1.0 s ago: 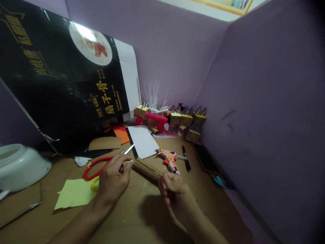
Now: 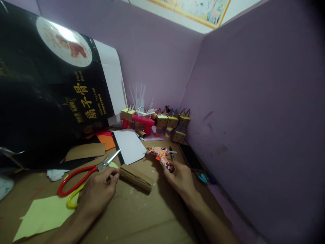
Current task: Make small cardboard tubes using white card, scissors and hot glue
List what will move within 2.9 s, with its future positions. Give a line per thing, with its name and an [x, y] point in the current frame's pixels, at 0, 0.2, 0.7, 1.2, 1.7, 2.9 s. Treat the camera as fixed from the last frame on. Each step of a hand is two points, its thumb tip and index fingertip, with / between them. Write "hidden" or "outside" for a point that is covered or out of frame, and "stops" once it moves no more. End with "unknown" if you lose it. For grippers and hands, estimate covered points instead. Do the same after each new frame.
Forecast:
brown cardboard tube: [136, 178] [136, 178] [136, 178] [138, 179] [135, 164] [140, 164]
floral patterned hot glue gun: [161, 155] [161, 145] [156, 143] stops
left hand: [117, 174]/[118, 175] [117, 175]/[119, 176] [117, 171]/[117, 166] [127, 169]/[125, 164] [121, 163]/[113, 163] [127, 168]/[119, 174]
right hand: [164, 164]/[166, 167] [162, 152]/[165, 157] [159, 156]/[158, 159] [159, 161]/[156, 165] [150, 169]/[151, 165] [155, 168]/[157, 162]

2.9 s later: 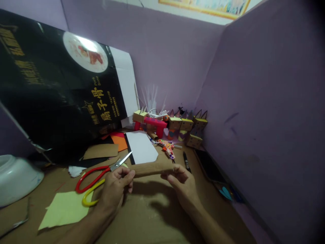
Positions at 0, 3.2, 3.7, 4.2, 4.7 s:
brown cardboard tube: [151, 169] [140, 144] stops
white card with black edge and brown back: [141, 147] [144, 187] [149, 186] [155, 192] [150, 187]
left hand: [138, 172]/[130, 177] [130, 178]/[122, 183] [132, 174]/[127, 184] [131, 169]/[127, 179] [123, 160]/[124, 168]
right hand: [168, 176]/[169, 169] [165, 144]/[164, 148] [167, 167]/[176, 179] [162, 169]/[158, 170] [166, 185]/[165, 179]

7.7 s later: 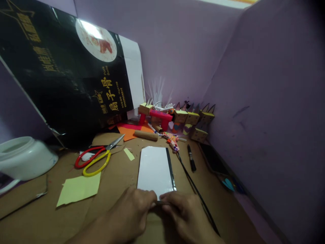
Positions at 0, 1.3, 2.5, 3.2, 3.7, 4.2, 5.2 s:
white card with black edge and brown back: [155, 175] [154, 195] [154, 201] [168, 189] [165, 183] [159, 176] [154, 193]
left hand: [144, 208]/[153, 213] [141, 221]/[154, 202] [150, 228]/[164, 210] [157, 195]/[155, 201] [162, 181]/[159, 181] unknown
right hand: [167, 207]/[159, 208] [171, 226]/[165, 217] outside/[172, 210] [182, 201]/[189, 213] [180, 187]/[188, 188] [188, 230]/[179, 209] outside

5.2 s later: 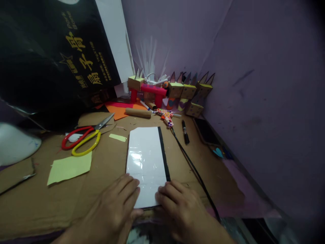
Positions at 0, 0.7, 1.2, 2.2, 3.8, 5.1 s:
white card with black edge and brown back: [147, 165] [146, 161] [146, 154] [144, 154] [146, 156] [149, 155]
left hand: [134, 202]/[143, 192] [137, 206]/[148, 202] [140, 188]/[141, 191] [135, 166]/[135, 175] [134, 167]/[138, 168] unknown
right hand: [165, 208]/[157, 203] [160, 198]/[153, 195] [154, 177]/[153, 186] [155, 170]/[150, 166] [153, 167]/[154, 165] [158, 163]/[156, 169]

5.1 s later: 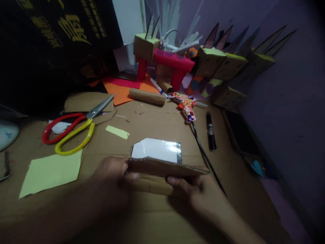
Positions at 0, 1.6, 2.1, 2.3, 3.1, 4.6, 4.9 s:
white card with black edge and brown back: [157, 163] [173, 160] [193, 150] [200, 148] [198, 152] stops
scissors with red and yellow handles: [79, 125] hidden [90, 111] [102, 130] [111, 140] [105, 145] [107, 144]
right hand: [170, 178]/[166, 185] [188, 134]/[180, 125] [210, 125]/[198, 114] [221, 123]/[209, 110] [226, 130]/[213, 111] [226, 133]/[214, 116] [226, 132]/[214, 114]

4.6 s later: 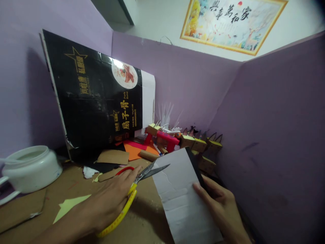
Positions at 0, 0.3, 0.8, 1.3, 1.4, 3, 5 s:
white card with black edge and brown back: [185, 197] [185, 197] [185, 197] [185, 198] [184, 198] [176, 208] [172, 213]
scissors with red and yellow handles: [133, 186] [133, 185] [133, 185] [133, 184] [133, 185] [127, 186] [138, 190]
left hand: [130, 191]/[141, 169] [129, 190]/[141, 167] [129, 190]/[141, 167] [129, 188]/[141, 167] [129, 189]/[141, 167] [122, 187]/[138, 175] [145, 203]/[151, 167]
right hand: [194, 183]/[191, 174] [195, 182]/[191, 173] [195, 183]/[190, 174] [194, 183]/[190, 174] [193, 183]/[189, 174] [185, 172]/[179, 176] [180, 180]/[178, 193]

